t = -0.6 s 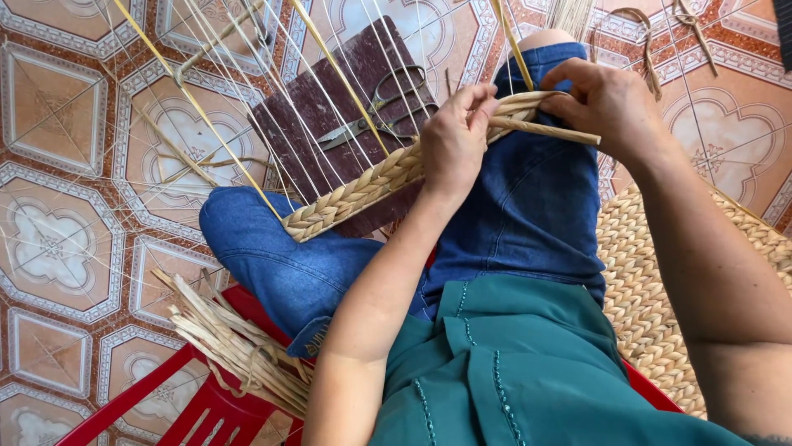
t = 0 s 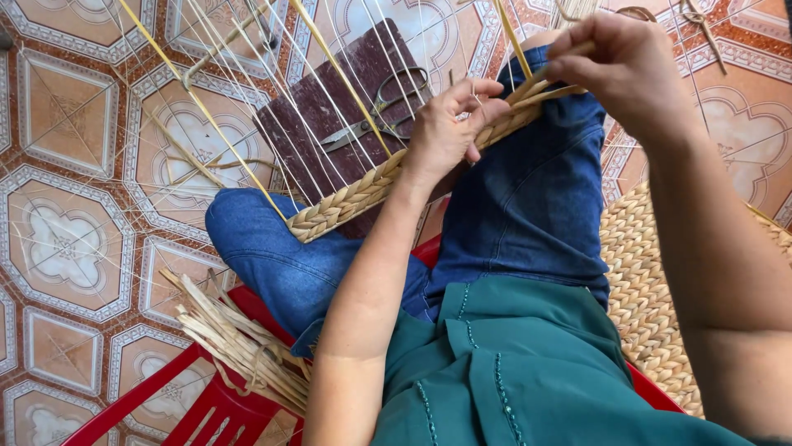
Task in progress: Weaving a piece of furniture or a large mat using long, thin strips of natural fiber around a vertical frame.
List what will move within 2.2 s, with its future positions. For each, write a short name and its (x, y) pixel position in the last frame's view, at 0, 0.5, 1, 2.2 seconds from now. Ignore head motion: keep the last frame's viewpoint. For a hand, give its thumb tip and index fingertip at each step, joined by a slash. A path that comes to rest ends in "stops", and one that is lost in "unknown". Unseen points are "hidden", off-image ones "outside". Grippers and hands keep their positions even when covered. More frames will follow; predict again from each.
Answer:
short tan fiber strip: (551, 94) (482, 52) (497, 84) hidden
long pale fiber strip: (544, 72) (606, 31) (607, 103) (526, 97)
left hand: (498, 99)/(497, 93) (484, 91)/(481, 90) (498, 97)/(490, 100) (502, 96)/(497, 99)
right hand: (558, 69)/(553, 60) (511, 82)/(513, 76) (528, 85)/(517, 84) (524, 95)/(529, 71)

